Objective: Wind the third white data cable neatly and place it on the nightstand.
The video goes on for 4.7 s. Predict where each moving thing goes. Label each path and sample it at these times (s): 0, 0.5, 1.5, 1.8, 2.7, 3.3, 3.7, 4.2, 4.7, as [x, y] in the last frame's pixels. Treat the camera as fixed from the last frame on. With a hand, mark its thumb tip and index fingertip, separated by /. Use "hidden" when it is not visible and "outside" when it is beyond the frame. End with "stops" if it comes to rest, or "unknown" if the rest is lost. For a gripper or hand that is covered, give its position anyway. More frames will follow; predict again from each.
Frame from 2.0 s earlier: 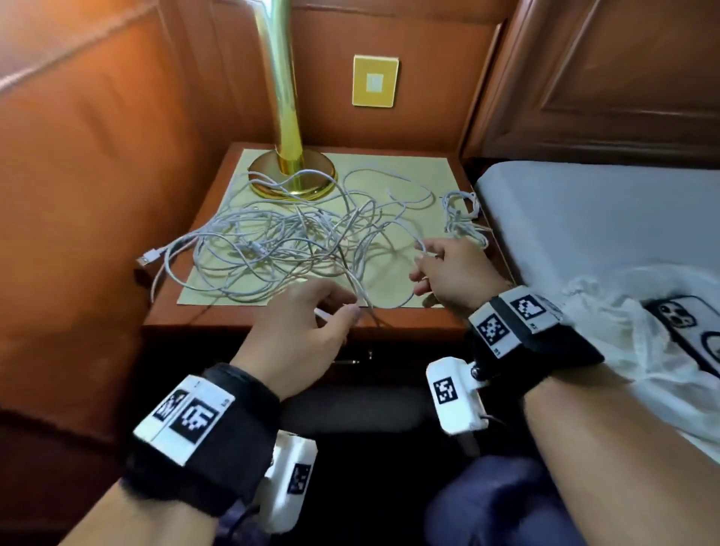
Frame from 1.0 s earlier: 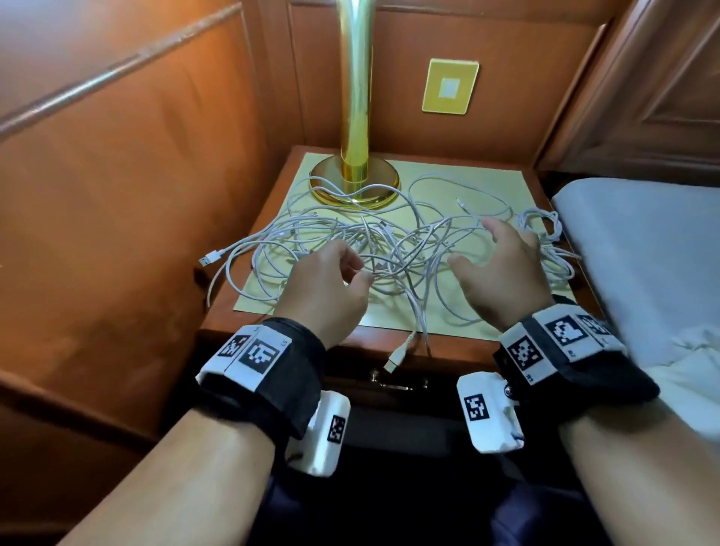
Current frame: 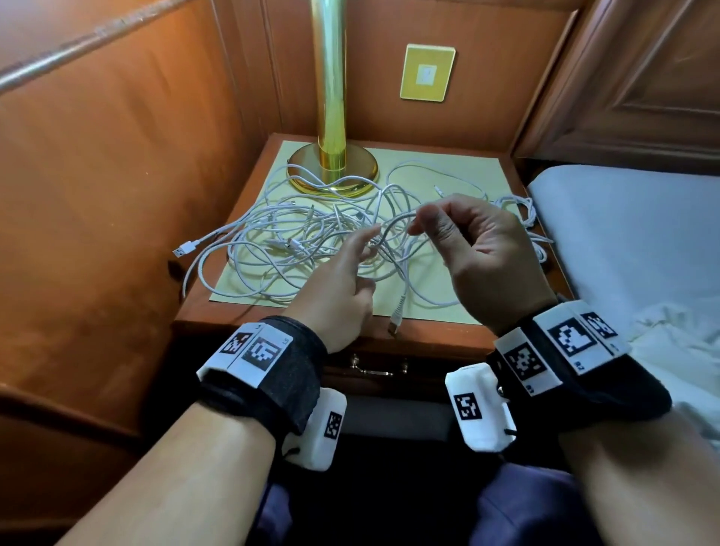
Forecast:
tangled bunch of white cables: [315, 236] [327, 231] [333, 237] [330, 236] [324, 234] [326, 233] [330, 234] stops
left hand: [371, 281]/[385, 225] [379, 267]/[385, 264] [359, 265]/[377, 260] [364, 262]/[376, 259] [388, 258]/[378, 261] [366, 259]/[361, 216] [375, 265]/[361, 216] [369, 266]/[379, 243] [345, 260]/[368, 266]
right hand: [424, 205]/[413, 232] [465, 213]/[525, 242] [411, 315]/[406, 329] [365, 319]/[389, 344] [392, 310]/[399, 333] [473, 174]/[440, 220] [511, 172]/[523, 241] [455, 238]/[464, 278] [387, 310]/[395, 344]

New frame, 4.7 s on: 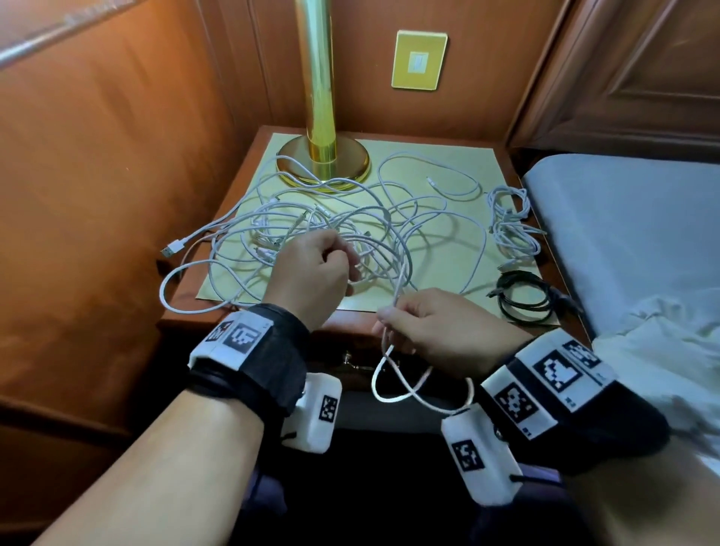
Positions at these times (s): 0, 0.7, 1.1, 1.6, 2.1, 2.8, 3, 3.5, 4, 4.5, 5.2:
off-white USB data cable: hidden hidden hidden [375, 250] [326, 159] [431, 186] [375, 254] [413, 214] [439, 200] [410, 199] [481, 161]
tangled bunch of white cables: [321, 231] [329, 230] [320, 226] [323, 231] [318, 229] [309, 228] [305, 219] [316, 234] [325, 233] [328, 230] [324, 226]
left hand: [332, 256]/[356, 262] [308, 222]/[316, 217] [347, 271]/[335, 269] [315, 198]/[310, 199] [297, 182]/[296, 189] [305, 246]/[298, 248] [316, 238]/[313, 238] [317, 247]/[307, 238] [336, 231]/[338, 214] [344, 225]/[322, 181] [339, 240]/[301, 167]
right hand: [375, 306]/[385, 341] [397, 197]/[382, 192] [357, 261]/[378, 266] [399, 232]/[392, 228] [341, 234]/[358, 185] [413, 151]/[410, 184] [335, 261]/[346, 276] [407, 173]/[396, 196] [436, 138]/[448, 170] [386, 198]/[412, 216] [496, 135]/[524, 183]

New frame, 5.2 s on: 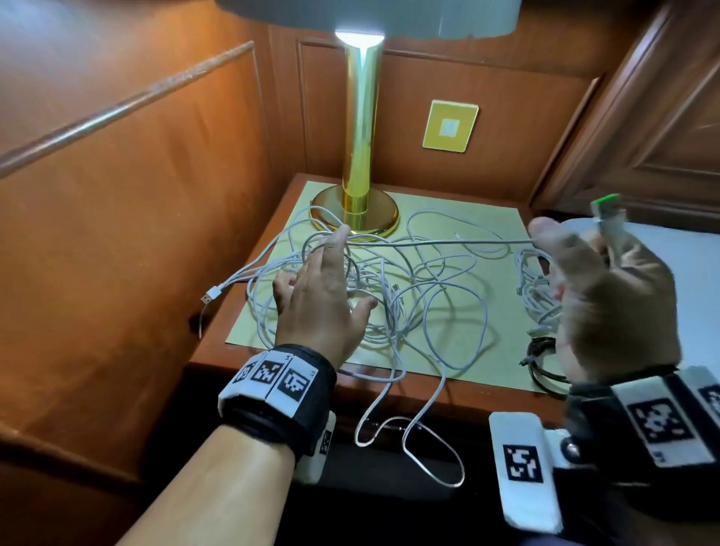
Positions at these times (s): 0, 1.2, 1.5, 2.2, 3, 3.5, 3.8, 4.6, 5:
off-white USB data cable: [529, 242] [500, 290] [436, 316] [442, 272] [424, 310] [468, 281] [530, 278] [564, 293] [545, 365]
tangled bunch of white cables: [360, 281] [359, 293] [368, 289] [367, 295] [361, 296] [333, 283] [354, 293] [353, 291] [356, 300]
left hand: [373, 296]/[344, 226] [358, 268]/[358, 255] [372, 267]/[374, 261] [364, 262]/[363, 262] [366, 258]/[359, 269] [402, 287]/[377, 302] [367, 277]/[355, 305] [411, 336]/[378, 343] [446, 413]/[387, 412]
right hand: [546, 221]/[573, 268] [503, 259]/[520, 262] [385, 318]/[391, 317] [449, 279]/[448, 303] [391, 313]/[403, 328] [460, 237]/[516, 305] [558, 215]/[556, 251] [567, 249]/[597, 274] [512, 308]/[561, 329]

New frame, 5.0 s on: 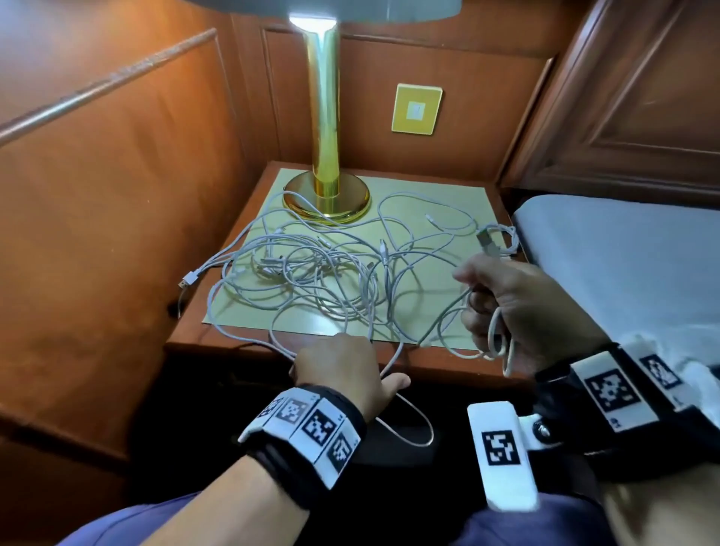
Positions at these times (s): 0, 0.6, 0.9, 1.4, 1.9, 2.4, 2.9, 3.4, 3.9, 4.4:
off-white USB data cable: [484, 317] [512, 316] [502, 317] [486, 315] [481, 298] [463, 305] outside outside [523, 350] [556, 273]
tangled bunch of white cables: [321, 274] [333, 270] [332, 271] [329, 266] [343, 222] [339, 243] [321, 243] stops
left hand: [408, 373]/[354, 375] [349, 352]/[349, 337] [359, 341]/[345, 332] [353, 332]/[350, 321] [304, 111]/[302, 114] [344, 244]/[300, 187] outside outside [494, 331]/[485, 361] [436, 289]/[447, 308]
right hand: [456, 270]/[495, 284] [482, 269]/[508, 283] [474, 269]/[496, 283] [456, 271]/[471, 282] [467, 256]/[477, 266] [442, 257]/[454, 279] [600, 370]/[585, 470] outside/[426, 532] [572, 309]/[533, 331] [678, 291]/[698, 286]

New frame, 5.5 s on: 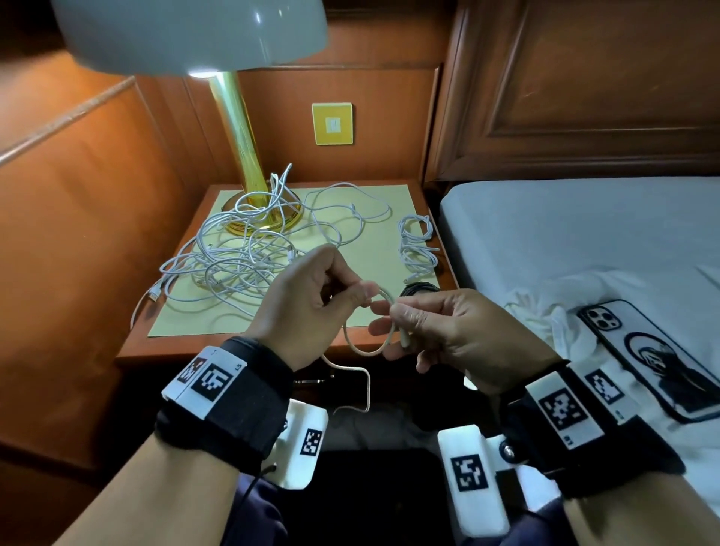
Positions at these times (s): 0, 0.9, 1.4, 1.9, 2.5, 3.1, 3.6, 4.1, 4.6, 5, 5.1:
off-white USB data cable: [369, 324] [380, 321] [377, 322] [368, 317] [407, 262] [400, 292] [377, 324] [380, 319] [439, 245] [393, 289] [390, 293]
left hand: [371, 288]/[353, 288] [374, 284]/[380, 307] [380, 285]/[369, 312] [364, 279]/[355, 303] [334, 263]/[342, 269] [375, 306]/[378, 318] [376, 282]/[359, 286] [375, 277]/[377, 287] [306, 266]/[314, 267] [372, 299]/[381, 300] [371, 293]/[378, 293]
right hand: [393, 308]/[374, 311] [379, 325]/[391, 322] [385, 303]/[409, 321] [380, 301]/[404, 298] [444, 271]/[430, 278] [411, 277]/[401, 277] [398, 300]/[376, 316] [398, 297]/[390, 316] [469, 243]/[453, 250] [401, 285]/[395, 301] [397, 288]/[389, 305]

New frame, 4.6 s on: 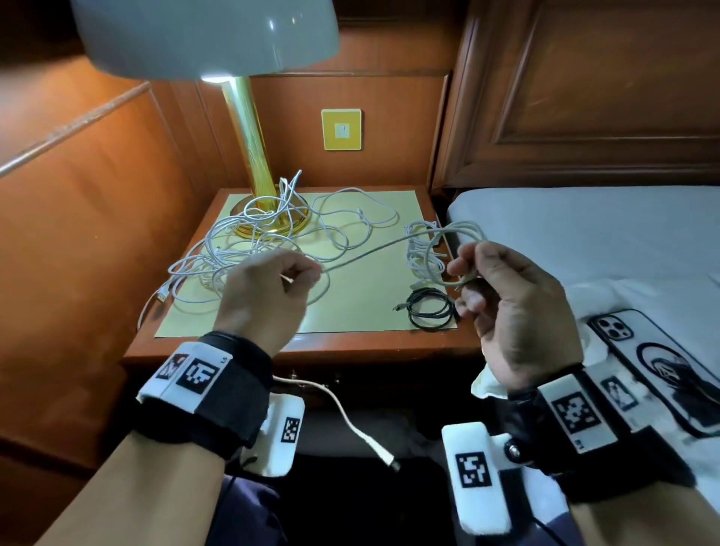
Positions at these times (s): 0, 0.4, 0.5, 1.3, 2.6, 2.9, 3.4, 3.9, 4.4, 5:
off-white USB data cable: [448, 250] [401, 294] [398, 298] [389, 319] [417, 313] [406, 308] [416, 298] [428, 278] [456, 246] [395, 306]
left hand: [314, 270]/[321, 271] [380, 304]/[389, 305] [379, 297]/[386, 297] [364, 266]/[364, 266] [404, 296]/[391, 282] [402, 283]/[376, 264] [409, 292]/[391, 299] [381, 263]/[397, 246] [331, 289]/[318, 311] [372, 297]/[370, 307]
right hand: [478, 248]/[463, 256] [409, 290]/[403, 306] [405, 293]/[396, 310] [403, 279]/[406, 319] [428, 275]/[435, 315] [423, 266]/[416, 305] [427, 269]/[426, 302] [460, 248]/[458, 284] [508, 231]/[494, 270] [410, 286]/[409, 319]

